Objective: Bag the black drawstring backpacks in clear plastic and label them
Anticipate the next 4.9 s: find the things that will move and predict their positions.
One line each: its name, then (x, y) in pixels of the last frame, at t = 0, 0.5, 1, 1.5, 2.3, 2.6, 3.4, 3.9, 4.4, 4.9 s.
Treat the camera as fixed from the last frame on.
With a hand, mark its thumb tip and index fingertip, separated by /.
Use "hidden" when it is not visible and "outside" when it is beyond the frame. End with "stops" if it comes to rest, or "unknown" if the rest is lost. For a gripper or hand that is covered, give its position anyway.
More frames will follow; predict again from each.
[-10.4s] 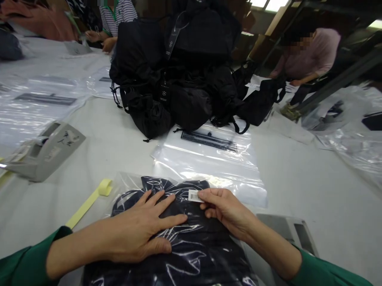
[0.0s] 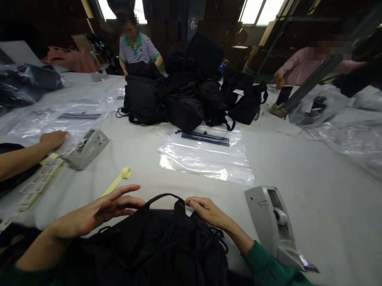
black drawstring backpack: (158, 248) (166, 245) (176, 208) (178, 214) (180, 213) (180, 211) (182, 210) (183, 188) stops
left hand: (108, 208)/(139, 186) (128, 230)/(126, 217) (153, 196)/(152, 203) (153, 197)/(157, 201) (177, 158)/(176, 150) (191, 178)/(193, 162) (189, 209)/(199, 197) (183, 158)/(183, 155) (182, 148)/(180, 151) (185, 163)/(185, 159)
right hand: (190, 205)/(182, 207) (191, 214)/(185, 210) unknown

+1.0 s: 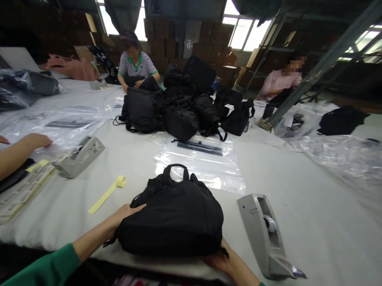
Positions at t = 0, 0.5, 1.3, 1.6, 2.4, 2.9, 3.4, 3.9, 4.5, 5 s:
black drawstring backpack: (171, 216) (173, 222) (175, 220) (176, 217) (178, 216) (179, 195) stops
left hand: (149, 204)/(147, 211) (149, 204)/(152, 209) (173, 166)/(172, 158) (187, 184)/(189, 170) (185, 215)/(194, 204) (178, 166)/(178, 162) (178, 156)/(176, 158) (180, 170)/(180, 166) (178, 160)/(178, 159) (157, 147)/(154, 148)

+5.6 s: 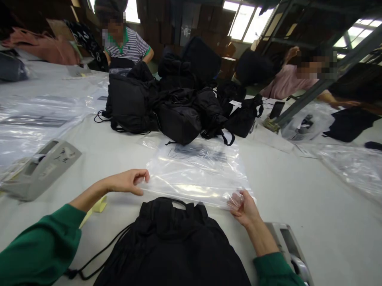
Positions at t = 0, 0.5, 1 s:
black drawstring backpack: (173, 248) (173, 248) (175, 264)
clear plastic bag: (196, 175) (193, 175) (191, 187)
left hand: (145, 187)/(144, 180) (142, 188)/(138, 189) (145, 220)/(142, 225)
right hand: (235, 188)/(240, 197) (214, 197)/(213, 197) (211, 237)/(208, 243)

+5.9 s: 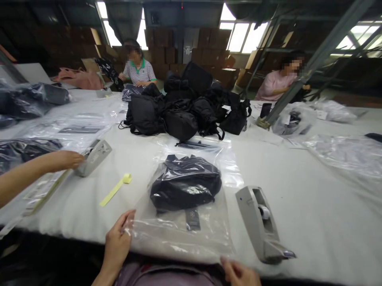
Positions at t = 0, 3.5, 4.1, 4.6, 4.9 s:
clear plastic bag: (184, 207) (181, 201) (178, 205) (179, 208) (184, 191)
left hand: (134, 213)/(136, 208) (180, 193)/(181, 190) (153, 219)/(150, 204) (137, 193)/(128, 175) (167, 191)/(152, 175)

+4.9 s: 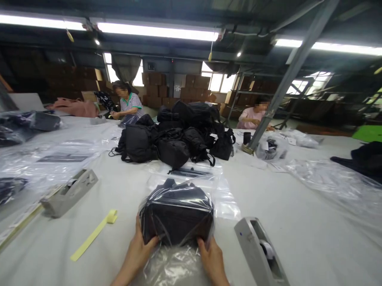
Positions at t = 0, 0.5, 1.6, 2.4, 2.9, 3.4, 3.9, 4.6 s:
black drawstring backpack: (177, 214) (174, 215) (178, 220) (180, 222) stops
clear plastic bag: (177, 230) (173, 249) (180, 259) (179, 262) (179, 260) (177, 256) (179, 258) (183, 254)
left hand: (157, 231)/(140, 211) (141, 257)/(130, 224) (188, 277)/(199, 258) outside/(185, 272) (159, 266)/(167, 253) (137, 273)/(144, 260) outside/(102, 274) (125, 281)/(134, 264)
right hand: (203, 236)/(203, 227) (225, 261)/(223, 257) outside outside/(249, 280) (202, 266)/(194, 262) (217, 256)/(209, 250) (236, 269)/(228, 254) outside

